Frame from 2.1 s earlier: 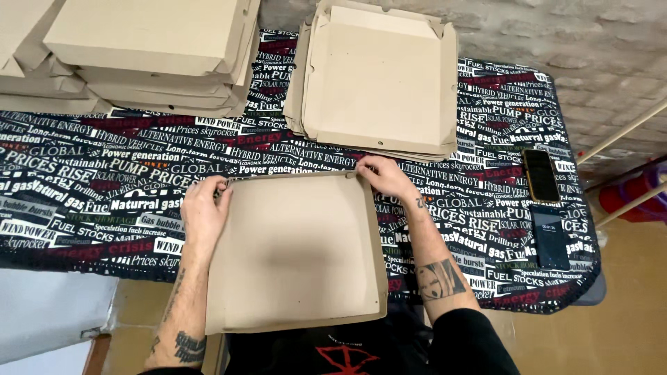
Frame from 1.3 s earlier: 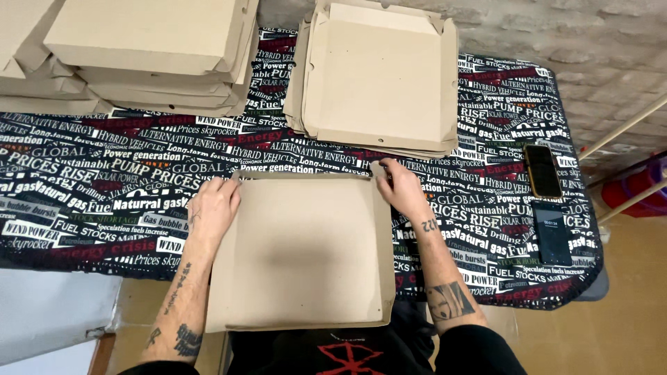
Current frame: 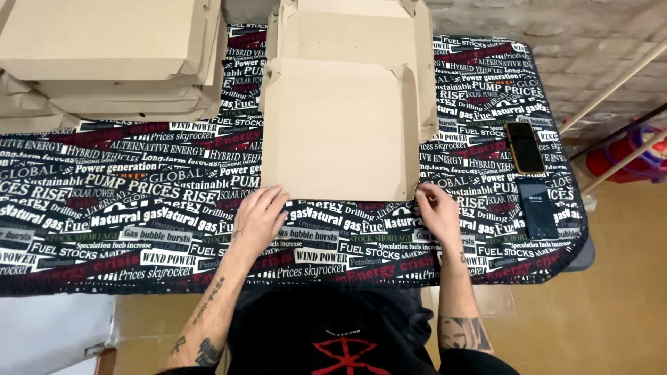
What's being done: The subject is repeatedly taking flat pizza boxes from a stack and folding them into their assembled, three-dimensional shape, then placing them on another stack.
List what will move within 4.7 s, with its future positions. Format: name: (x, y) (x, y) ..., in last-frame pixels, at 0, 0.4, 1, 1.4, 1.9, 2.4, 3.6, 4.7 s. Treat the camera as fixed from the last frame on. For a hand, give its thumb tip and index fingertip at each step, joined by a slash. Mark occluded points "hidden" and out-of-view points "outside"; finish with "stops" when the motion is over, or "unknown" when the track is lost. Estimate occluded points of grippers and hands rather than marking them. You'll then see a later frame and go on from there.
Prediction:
brown cardboard pizza box half: (339, 131) (338, 135) (348, 122) (351, 52) (338, 63) stops
brown cardboard pizza box lid: (109, 23) (109, 23) (109, 23) (109, 23) (101, 22) (123, 44) (352, 211) (85, 217)
left hand: (285, 214)/(286, 197) (288, 217)/(289, 207) (293, 206)/(303, 195) (276, 130)/(266, 99) (193, 69)/(157, 20) (178, 109)/(186, 89) (310, 285)/(310, 264) (69, 293)/(55, 302)
right hand: (421, 195)/(422, 191) (417, 197)/(413, 191) (424, 183)/(426, 172) (424, 110)/(433, 104) (409, 181)/(417, 164) (415, 200)/(416, 189) (430, 235)/(429, 218) (442, 186)/(438, 175)

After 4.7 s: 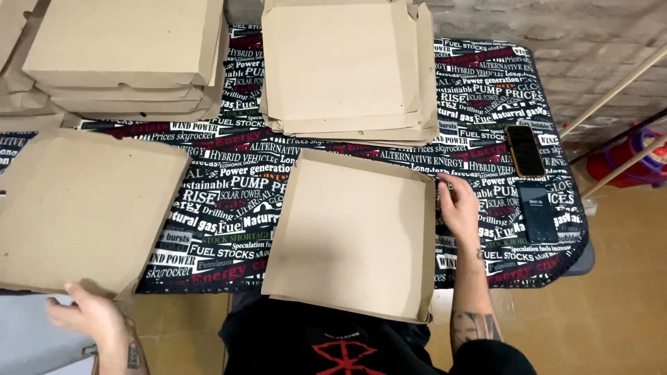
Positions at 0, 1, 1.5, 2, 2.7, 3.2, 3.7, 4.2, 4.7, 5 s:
brown cardboard pizza box base: (352, 235) (354, 236) (354, 234) (358, 234) (358, 238) (354, 227) (365, 219) (364, 226) (360, 231) (376, 188)
left hand: (66, 288)/(53, 297) (279, 291)/(280, 297) (277, 298)/(277, 297) (273, 298)/(271, 304) (269, 300)/(269, 304) (278, 286)/(283, 291) (292, 277)/(295, 284) (294, 281)/(295, 286) (292, 299)/(290, 301) (283, 276)/(267, 257)
right hand: (442, 185)/(439, 174) (424, 177)/(420, 177) (419, 175)/(418, 176) (432, 172)/(425, 177) (436, 177)/(430, 175) (438, 202)/(445, 190) (439, 286)/(434, 266) (433, 296)/(433, 283) (432, 294)/(436, 293) (471, 249)/(464, 246)

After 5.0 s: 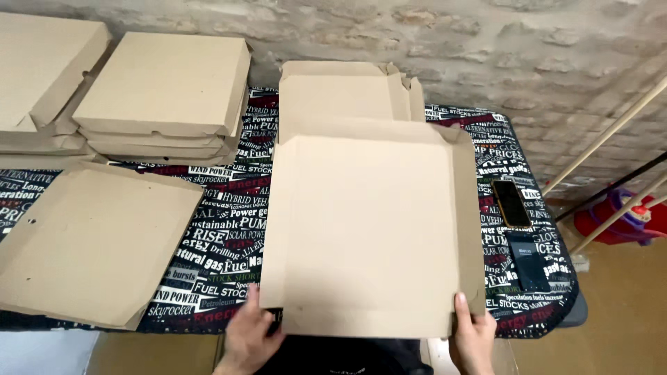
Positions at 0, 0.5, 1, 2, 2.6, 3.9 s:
brown cardboard pizza box lid: (96, 246) (96, 253) (248, 275) (336, 295) (337, 289) (335, 196)
brown cardboard pizza box base: (370, 231) (328, 122) stops
left hand: (279, 319)/(265, 298) (186, 292)/(179, 290) (290, 323)/(274, 298) (285, 217)/(284, 210) (290, 230)/(288, 218) (278, 256)/(267, 234)
right hand: (459, 296)/(454, 293) (395, 160)/(397, 159) (328, 220)/(329, 206) (414, 270)/(418, 257) (406, 228)/(402, 226) (403, 202)/(408, 196)

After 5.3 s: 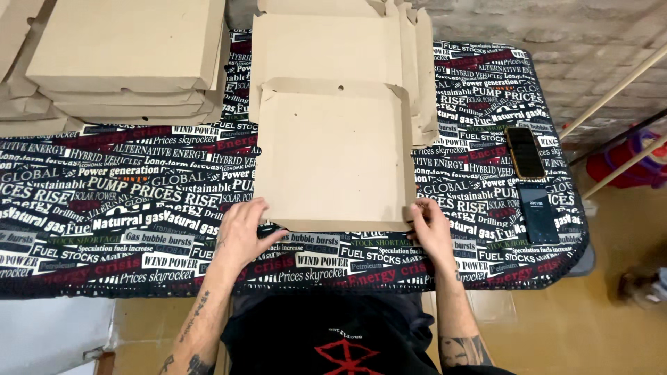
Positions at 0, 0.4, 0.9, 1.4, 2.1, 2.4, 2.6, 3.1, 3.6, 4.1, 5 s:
brown cardboard pizza box lid: (335, 156) (345, 137) (343, 65) (349, 63) (349, 73) (353, 79) stops
brown cardboard pizza box lid: (15, 36) (15, 36) (15, 36) (15, 36) (15, 36) (15, 36) (15, 36) (15, 36) outside outside (357, 224)
left hand: (281, 232)/(266, 215) (279, 213)/(282, 207) (298, 127)/(284, 124) (288, 80)/(271, 65) (300, 105)/(281, 84) (297, 110)/(281, 88) (288, 111)/(278, 91) (185, 90)/(164, 66) outside outside (296, 298)/(291, 261)
right hand: (416, 208)/(416, 205) (420, 197)/(425, 185) (416, 116)/(429, 102) (413, 97)/(427, 86) (377, 84)/(392, 62) (329, 80)/(341, 58) (329, 84)/(340, 64) (330, 85)/(340, 66) (392, 171)/(389, 151) (418, 215)/(416, 198) (444, 239)/(435, 218)

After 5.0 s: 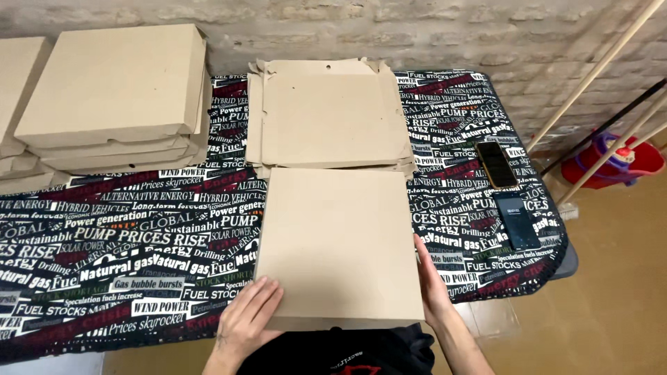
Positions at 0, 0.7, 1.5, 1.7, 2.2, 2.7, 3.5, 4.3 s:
brown cardboard pizza box lid: (339, 248) (104, 220) (89, 280) stops
brown cardboard pizza box base: hidden (333, 255) (336, 259) (336, 255) (336, 254) (332, 256) (340, 185) (335, 178)
left hand: (287, 328)/(280, 291) (162, 344)/(157, 338) (158, 306)/(115, 311) (262, 240)/(255, 224) (277, 202)/(279, 191) (270, 205)/(270, 179) (286, 262)/(279, 256) (283, 258)/(281, 254)
right hand: (424, 254)/(415, 235) (404, 265)/(407, 237) (402, 196)/(405, 183) (397, 196)/(399, 185) (399, 197)/(400, 187) (397, 206)/(404, 182) (425, 196)/(429, 188) (407, 226)/(413, 220)

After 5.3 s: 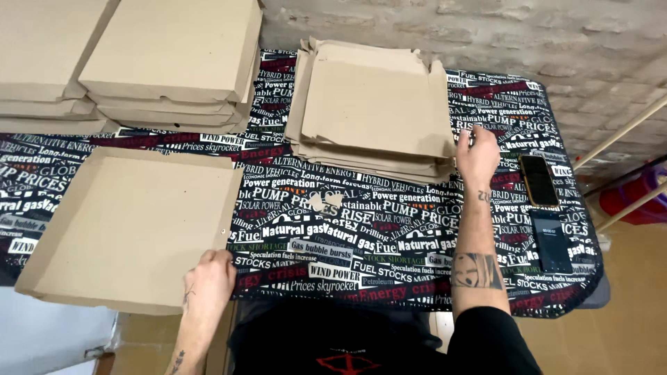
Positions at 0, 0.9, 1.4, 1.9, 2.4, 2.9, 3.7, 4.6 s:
brown cardboard pizza box lid: (133, 227) (294, 234) (355, 251) (354, 246) (358, 246) (365, 245) (372, 220) (380, 106)
left hand: (227, 263)/(226, 261) (342, 282)/(344, 254) (299, 194)/(298, 181) (289, 180)/(293, 171) (293, 270)/(285, 261) (274, 328)/(286, 317) (266, 289)/(277, 282) (317, 165)/(318, 136)
right hand: (460, 132)/(466, 129) (374, 241)/(372, 220) (432, 253)/(429, 231) (431, 253)/(429, 232) (433, 252)/(429, 230) (433, 251)/(426, 228) (457, 221)/(465, 198) (429, 125)/(449, 105)

